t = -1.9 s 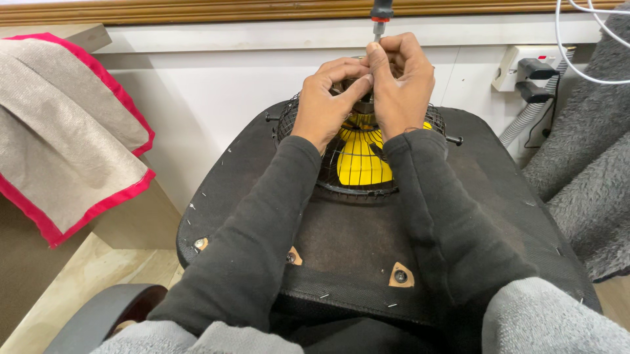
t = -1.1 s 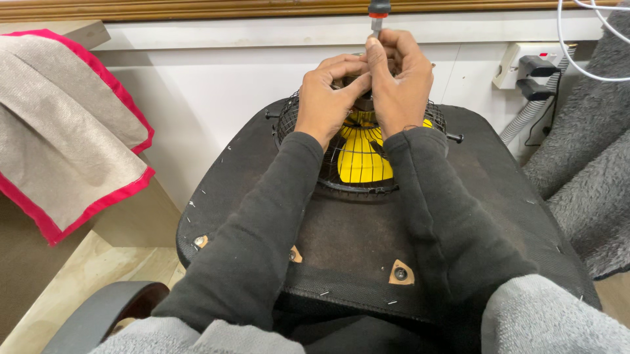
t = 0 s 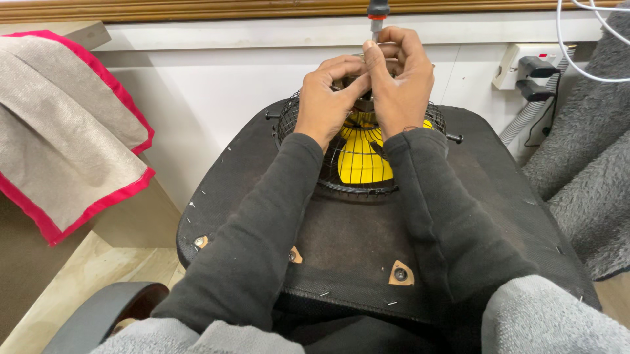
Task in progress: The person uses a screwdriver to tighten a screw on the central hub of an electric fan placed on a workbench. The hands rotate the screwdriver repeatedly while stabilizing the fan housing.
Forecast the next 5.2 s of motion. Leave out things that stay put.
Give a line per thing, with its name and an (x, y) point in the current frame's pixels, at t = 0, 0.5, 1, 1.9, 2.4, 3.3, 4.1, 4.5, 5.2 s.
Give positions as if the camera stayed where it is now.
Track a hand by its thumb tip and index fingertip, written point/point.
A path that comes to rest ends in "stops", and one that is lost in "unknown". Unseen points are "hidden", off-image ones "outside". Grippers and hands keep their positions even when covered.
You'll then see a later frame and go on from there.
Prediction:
right hand: (370, 46)/(376, 41) (373, 46)/(378, 46) (371, 44)/(375, 48) (368, 45)/(370, 51) (369, 45)/(371, 49) (369, 45)/(368, 49) (370, 45)/(374, 52) (370, 46)/(376, 44) (370, 45)/(366, 50)

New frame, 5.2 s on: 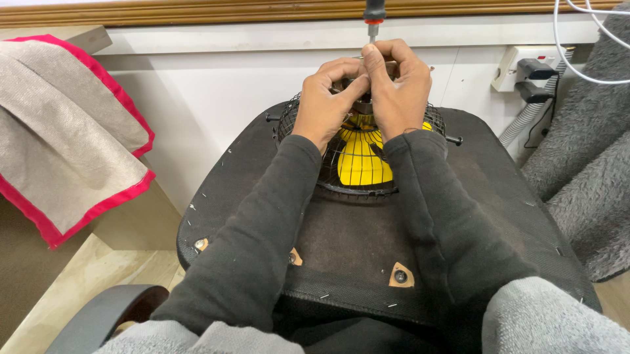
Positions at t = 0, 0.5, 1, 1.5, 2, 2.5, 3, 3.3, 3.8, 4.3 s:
right hand: (368, 48)/(365, 54) (367, 49)/(374, 52) (370, 52)/(376, 46) (368, 52)/(375, 46) (370, 51)/(378, 44) (369, 50)/(371, 48) (369, 48)/(373, 48) (370, 48)/(365, 54) (369, 50)/(361, 55) (370, 51)/(369, 48)

